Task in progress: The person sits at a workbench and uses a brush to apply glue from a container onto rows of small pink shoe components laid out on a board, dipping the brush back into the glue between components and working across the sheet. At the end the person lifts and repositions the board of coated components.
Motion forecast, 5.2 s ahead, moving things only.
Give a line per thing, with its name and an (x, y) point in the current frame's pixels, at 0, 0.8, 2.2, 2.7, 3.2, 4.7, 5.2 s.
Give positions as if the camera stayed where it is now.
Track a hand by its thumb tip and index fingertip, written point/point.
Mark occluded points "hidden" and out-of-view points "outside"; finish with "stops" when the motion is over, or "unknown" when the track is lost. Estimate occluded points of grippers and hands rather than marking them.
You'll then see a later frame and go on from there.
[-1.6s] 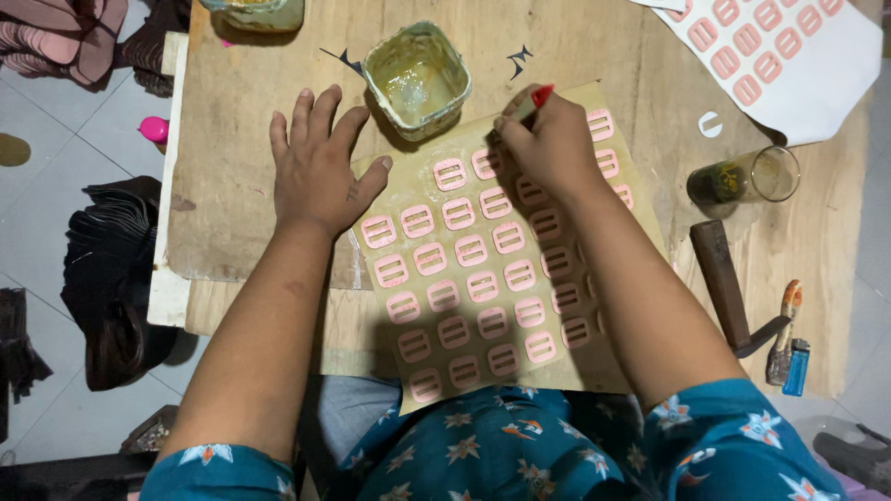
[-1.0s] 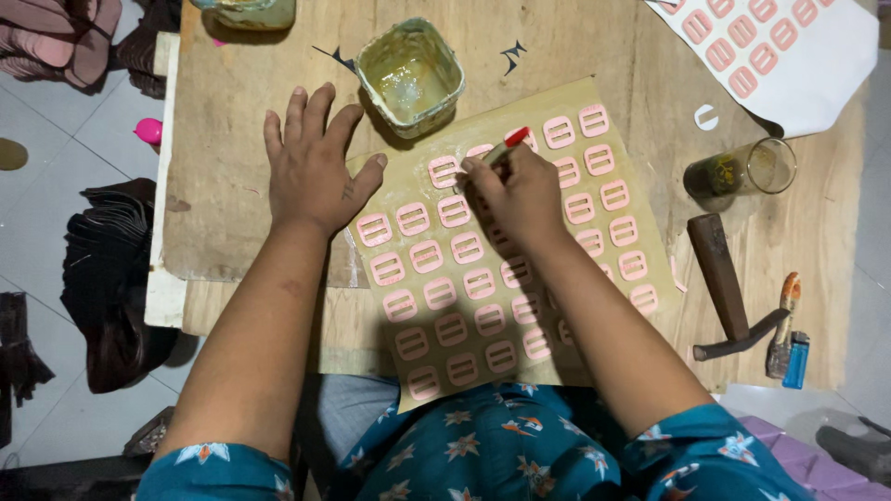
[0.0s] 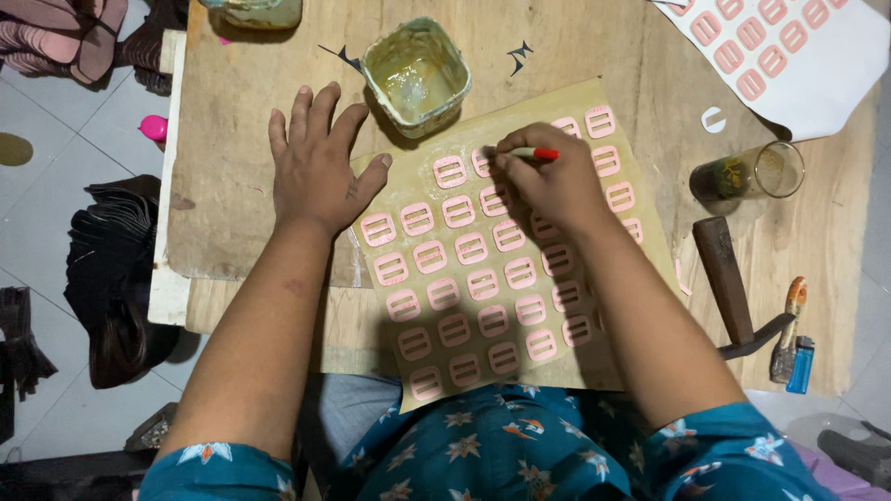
glue brush with red-tipped handle: (521, 153) (551, 136) (586, 139) (590, 107) (561, 104) (549, 141) (555, 85)
right hand: (504, 159)/(504, 151) (539, 132)/(543, 125) (566, 142)/(570, 130) (562, 114)/(567, 110) (539, 123)/(542, 117) (539, 150)/(542, 139) (534, 120)/(532, 109)

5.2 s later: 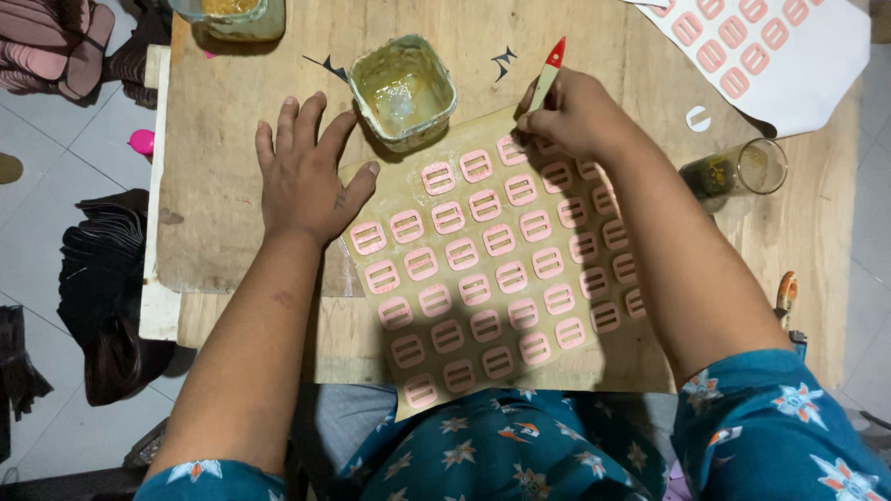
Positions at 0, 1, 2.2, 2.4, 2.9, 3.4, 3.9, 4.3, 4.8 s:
glue brush with red-tipped handle: (542, 88) (572, 108) (534, 84) (562, 78) (666, 294) (571, 379) (569, 378) (672, 305) (635, 203)
tan sheet of pink buckle components: (490, 257) (490, 257) (490, 257) (490, 257) (490, 257) (504, 275) (554, 295) (560, 340) (570, 289)
left hand: (372, 170)/(350, 116) (371, 171)/(348, 118) (374, 170)/(351, 117) (374, 170)/(352, 115) (369, 161)/(352, 143) (379, 200)/(380, 209) (449, 224)/(471, 211) (449, 379)/(459, 360) (425, 360)/(402, 333)
right hand: (522, 123)/(520, 112) (540, 125)/(552, 118) (499, 94)/(526, 91) (532, 88)/(552, 85) (649, 304)/(647, 278) (545, 391)/(558, 405) (543, 360)/(543, 361) (638, 320)/(633, 302) (655, 216)/(647, 207)

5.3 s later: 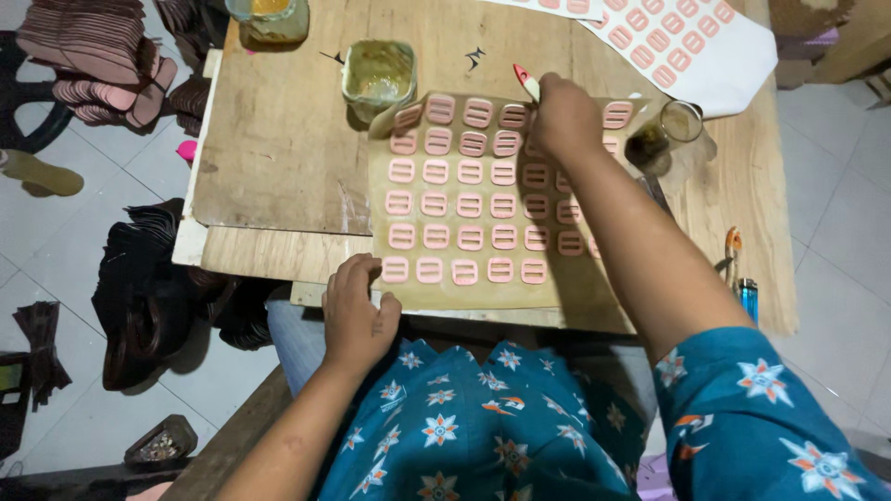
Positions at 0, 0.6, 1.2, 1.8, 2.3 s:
glue brush with red-tipped handle: (535, 90) (583, 295) (536, 197) (446, 105) (458, 51)
tan sheet of pink buckle components: (501, 199) (490, 202) (490, 202) (487, 207) (481, 152)
square plastic glue container, nearly empty: (379, 81) (372, 78) (328, 92) (326, 85) (326, 85)
left hand: (389, 295)/(376, 260) (391, 117)/(322, 28) (347, 120)/(262, 75) (348, 186)/(305, 148) (351, 188)/(306, 150)
right hand: (530, 103)/(540, 84) (577, 304)/(578, 284) (519, 207)/(528, 190) (425, 114)/(429, 94) (452, 49)/(440, 19)

